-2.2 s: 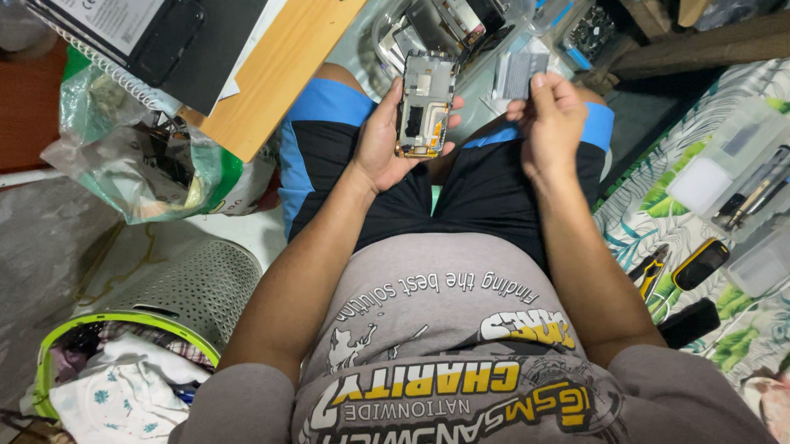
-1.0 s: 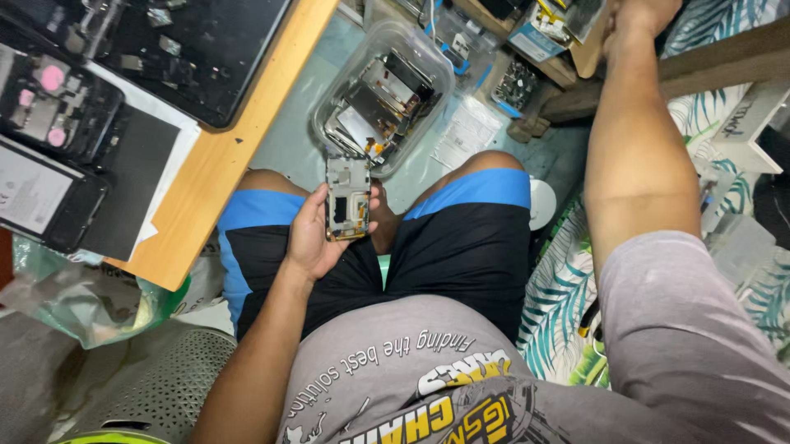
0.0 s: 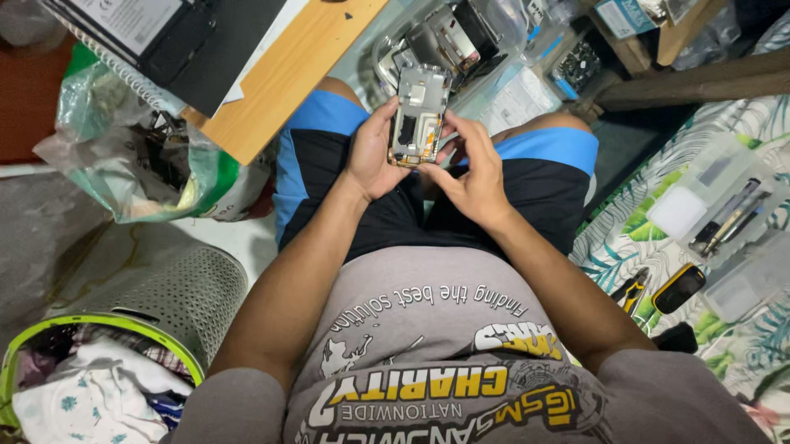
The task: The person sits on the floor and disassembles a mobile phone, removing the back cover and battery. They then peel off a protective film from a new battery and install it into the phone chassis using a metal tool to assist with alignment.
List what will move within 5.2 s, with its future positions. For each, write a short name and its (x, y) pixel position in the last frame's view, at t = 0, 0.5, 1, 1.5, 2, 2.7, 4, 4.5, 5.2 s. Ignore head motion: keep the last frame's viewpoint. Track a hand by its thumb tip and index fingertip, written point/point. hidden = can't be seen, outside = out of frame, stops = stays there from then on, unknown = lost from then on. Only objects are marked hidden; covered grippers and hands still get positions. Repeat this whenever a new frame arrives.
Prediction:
small silver phone chassis: (418, 116) (432, 104) (439, 107) (427, 111) (466, 70) hidden hidden hidden hidden
black phone housing with white-labeled battery: (133, 19) (133, 19) (133, 19) (133, 19) (133, 19) (133, 19) outside outside outside
black-screen phone with orange flex cables: hidden hidden hidden hidden hidden hidden (79, 32) (124, 4) (46, 35)
white battery with green pull tab: hidden hidden hidden hidden hidden hidden (88, 31) (132, 7) (72, 46)
left hand: (392, 101)/(436, 106) (412, 108)/(410, 84) (425, 116)/(424, 99) (413, 118)/(413, 96) (371, 129)/(367, 111) (359, 138)/(354, 125) (378, 188)/(368, 163) outside outside
right hand: (423, 170)/(448, 114) (439, 144)/(438, 131) (463, 131)/(465, 119) (464, 133)/(459, 126) (488, 68)/(492, 67) outside/(507, 16) outside (250, 52)/(241, 35) (223, 55)/(215, 40)

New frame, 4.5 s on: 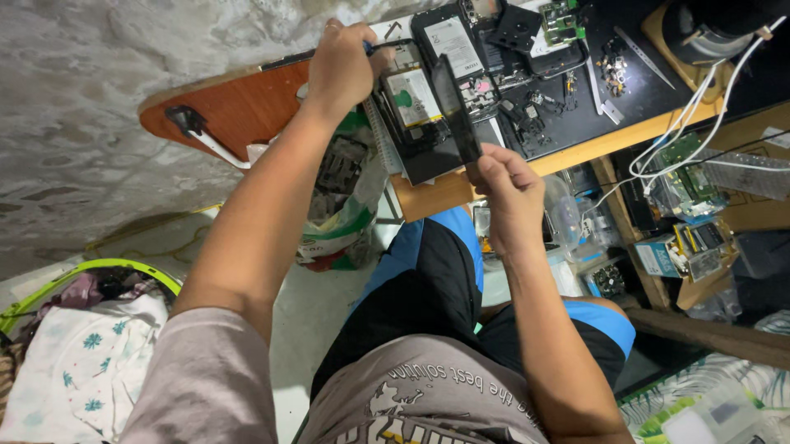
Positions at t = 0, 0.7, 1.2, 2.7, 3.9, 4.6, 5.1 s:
black phone housing with white-labeled battery: (456, 113) (451, 106) (415, 117) (432, 131) stops
black-screen phone with orange flex cables: (411, 94) (378, 87) (366, 177) (519, 255) stops
white battery with green pull tab: (413, 97) (384, 99) (372, 190) (511, 264) (518, 266) stops
left hand: (387, 54)/(369, 42) (333, 50)/(332, 43) (314, 129)/(322, 120) (499, 240)/(527, 254) (507, 242)/(532, 261) (504, 245)/(519, 261) (507, 246)/(522, 264)
right hand: (486, 162)/(479, 150) (475, 156)/(469, 145) (412, 157)/(433, 136) (498, 284)/(533, 267) (498, 280)/(515, 269) (509, 278)/(511, 286) (512, 283)/(516, 286)

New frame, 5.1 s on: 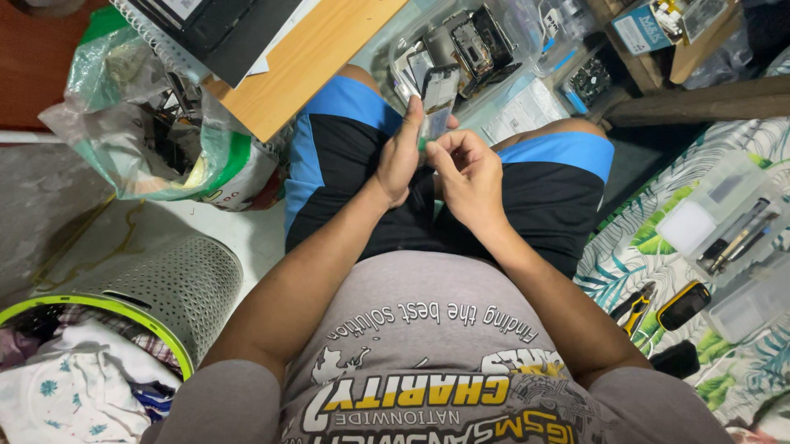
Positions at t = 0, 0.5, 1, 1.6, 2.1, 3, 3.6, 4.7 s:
black-screen phone with orange flex cables: (436, 113) (442, 116) (414, 116) (418, 116) (427, 125) (426, 113) (428, 121) (420, 110)
white battery with green pull tab: (434, 125) (440, 129) (465, 137) (541, 126) (609, 111) hidden hidden hidden
left hand: (413, 104)/(448, 116) (422, 106)/(455, 126) (381, 86)/(440, 99) (381, 83)/(442, 98) (396, 84)/(454, 108) (400, 79)/(453, 85) (409, 92)/(448, 102) (393, 86)/(432, 88)
right hand: (429, 148)/(437, 150) (424, 147)/(434, 163) (471, 147)/(475, 166) (557, 122)/(559, 133) (632, 99)/(634, 94) (601, 52)/(604, 55) (431, 108)/(434, 96) (417, 175)/(433, 146)

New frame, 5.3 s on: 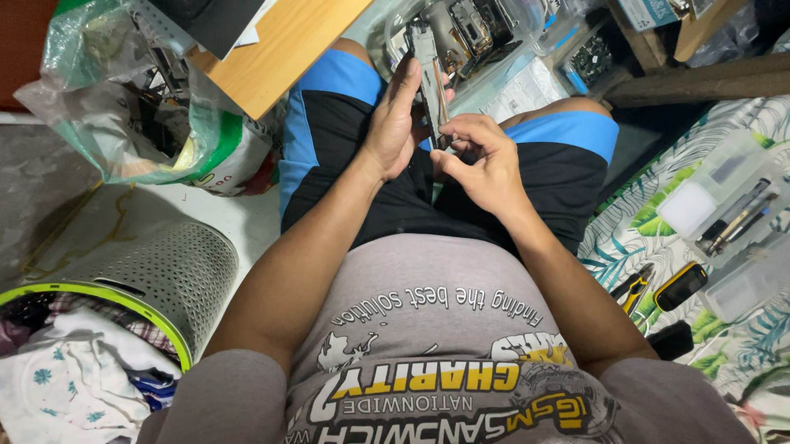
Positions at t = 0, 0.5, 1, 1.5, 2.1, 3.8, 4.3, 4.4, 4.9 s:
black-screen phone with orange flex cables: (428, 86) (433, 83) (476, 121) (438, 152) (438, 148) (436, 139) stops
left hand: (408, 66)/(433, 63) (419, 81)/(401, 43) (479, 164)/(492, 125) (434, 132)/(452, 115) (431, 129)/(454, 113) (434, 111)/(454, 104) (422, 102)/(453, 97) stops
right hand: (436, 157)/(444, 131) (455, 152)/(471, 114) (505, 150)/(526, 99) (471, 139)/(510, 103) (469, 133)/(499, 101) (500, 75)/(510, 56) unknown

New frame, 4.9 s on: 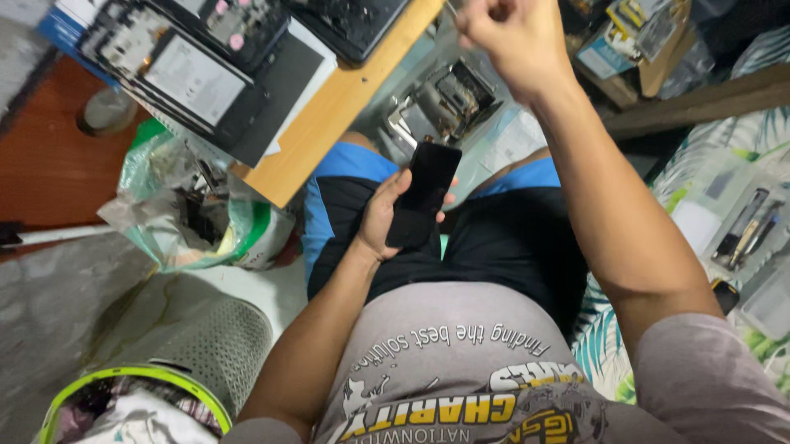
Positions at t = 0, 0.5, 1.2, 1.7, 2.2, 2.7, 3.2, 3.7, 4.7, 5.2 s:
black-screen phone with orange flex cables: (423, 195) (428, 198) (429, 199) (428, 200) (429, 200) (433, 205) (432, 218) (428, 232) (427, 235) (419, 233)
small metal razor blade: (452, 11) (472, 147) (458, 148) (458, 150) (457, 151) (462, 157) (462, 177) (436, 208) (430, 209) (428, 213)
left hand: (406, 169)/(440, 163) (410, 175)/(445, 167) (412, 177)/(448, 171) (412, 175)/(448, 174) (414, 177)/(449, 178) (419, 183)/(453, 173) (422, 198)/(431, 187) (442, 244)/(422, 199) (439, 247)/(420, 206) (435, 240)/(417, 207)
right hand: (466, 12)/(469, 20) (478, 149)/(482, 135) (466, 155)/(468, 144) (465, 156)/(467, 149) (466, 156)/(469, 150) (471, 159)/(471, 150) (469, 178)/(469, 169) (451, 209)/(454, 200) (442, 210)/(444, 202) (439, 220)/(443, 214)

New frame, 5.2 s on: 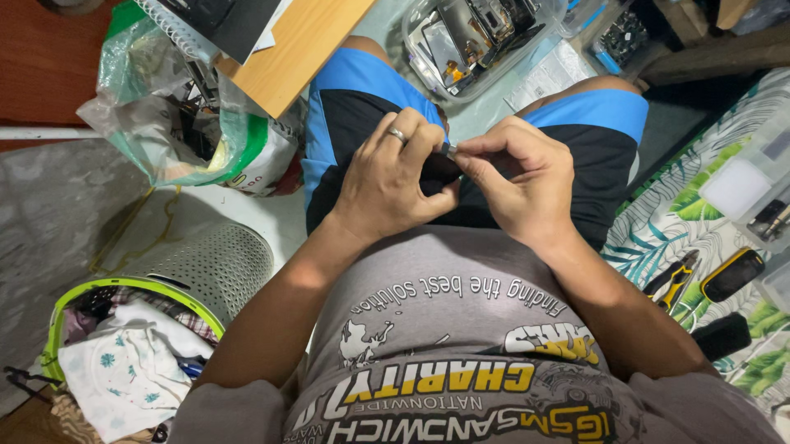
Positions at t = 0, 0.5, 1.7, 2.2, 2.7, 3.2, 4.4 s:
small metal razor blade: (449, 150) (456, 156) (454, 153) (453, 154) (451, 157) (447, 165) (439, 165)
left hand: (454, 183)/(438, 141) (455, 182)/(446, 144) (449, 176)/(434, 143) (444, 176)/(437, 145) (444, 175)/(428, 151) (445, 182)/(428, 157) (440, 186)/(422, 156)

